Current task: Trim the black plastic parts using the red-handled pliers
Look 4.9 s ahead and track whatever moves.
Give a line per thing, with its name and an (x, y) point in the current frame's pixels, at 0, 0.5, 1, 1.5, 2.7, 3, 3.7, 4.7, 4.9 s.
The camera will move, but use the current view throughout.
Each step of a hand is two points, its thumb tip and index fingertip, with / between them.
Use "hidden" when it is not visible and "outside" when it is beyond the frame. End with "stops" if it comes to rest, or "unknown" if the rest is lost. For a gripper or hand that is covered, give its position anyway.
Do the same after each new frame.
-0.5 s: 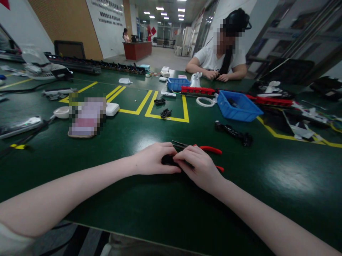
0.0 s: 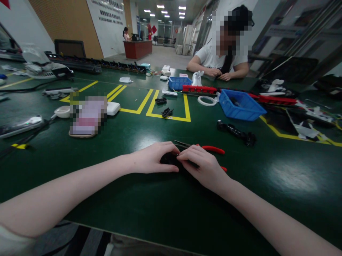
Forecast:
red-handled needle-nose pliers: (201, 148) (201, 148) (201, 148) (201, 148) (201, 148) (198, 153) (200, 148) (205, 148) (210, 149)
black plastic part: (170, 159) (170, 159) (170, 160) (170, 159) (172, 160) (172, 159) (169, 149) (167, 146) (173, 146)
left hand: (179, 171)/(181, 159) (177, 171)/(179, 160) (178, 170)/(178, 161) (179, 170)/(180, 156) (178, 168)/(179, 158) (176, 165)/(178, 155) (166, 151)/(174, 142) (168, 152)/(173, 143) (176, 153)/(179, 145)
right hand: (181, 160)/(178, 162) (184, 157)/(179, 157) (182, 157)/(178, 158) (180, 158)/(177, 157) (183, 157)/(179, 158) (194, 154)/(186, 148) (201, 152)/(199, 138) (210, 154)/(207, 143) (212, 155)/(212, 142)

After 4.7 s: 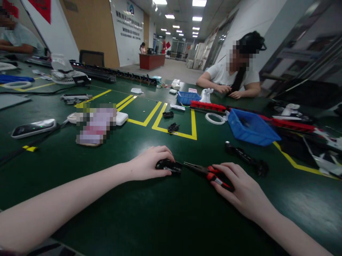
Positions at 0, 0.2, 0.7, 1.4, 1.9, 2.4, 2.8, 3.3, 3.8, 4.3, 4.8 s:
red-handled needle-nose pliers: (209, 173) (214, 174) (217, 177) (217, 179) (219, 179) (217, 180) (219, 181) (217, 182) (222, 178) (220, 179) (219, 181)
black plastic part: (169, 166) (175, 167) (184, 169) (185, 169) (184, 169) (184, 169) (185, 172) (184, 174) (186, 174) (185, 174) (184, 172)
left hand: (169, 173)/(175, 164) (178, 175)/(182, 166) (185, 177)/(190, 168) (186, 176)/(190, 168) (186, 176)/(190, 167) (185, 176)/(190, 167) (187, 178)/(191, 170) (188, 183)/(189, 171) (187, 180)/(192, 169) (187, 180)/(193, 170) (187, 179)/(191, 172)
right hand: (214, 181)/(211, 167) (217, 183)/(218, 167) (221, 184)/(221, 167) (220, 186)/(223, 170) (222, 187)/(223, 171) (220, 188)/(221, 169) (223, 188)/(223, 172) (221, 189)/(220, 172) (223, 185)/(225, 168) (222, 187)/(222, 170) (221, 189)/(221, 171)

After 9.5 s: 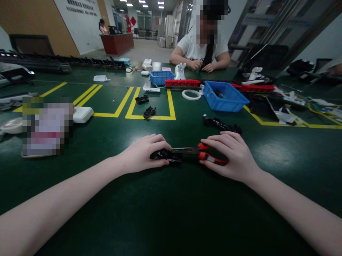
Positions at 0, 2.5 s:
black plastic part: (166, 156) (175, 161)

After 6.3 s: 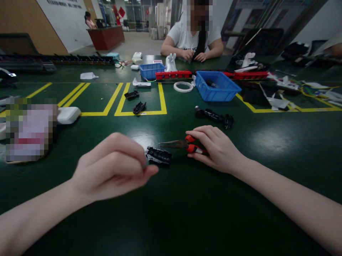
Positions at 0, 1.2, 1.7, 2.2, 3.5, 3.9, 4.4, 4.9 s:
right hand: (189, 153)/(187, 134) (189, 155)/(186, 132) (189, 158)/(186, 140) (190, 156)/(187, 137) (186, 156)/(187, 138) (186, 157)/(191, 143) (187, 155)/(191, 140) (186, 157)/(189, 142)

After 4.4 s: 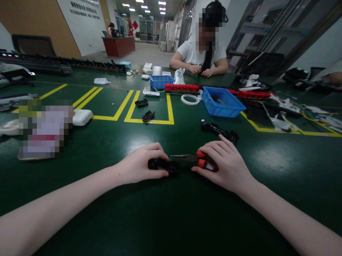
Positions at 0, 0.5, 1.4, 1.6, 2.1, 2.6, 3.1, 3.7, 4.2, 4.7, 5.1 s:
right hand: (193, 168)/(198, 154) (192, 170)/(195, 155) (196, 171)/(195, 154) (197, 170)/(195, 153) (201, 166)/(200, 151) (200, 167)/(200, 153) (197, 170)/(197, 155) (198, 169)/(197, 155) (198, 170)/(197, 155) stops

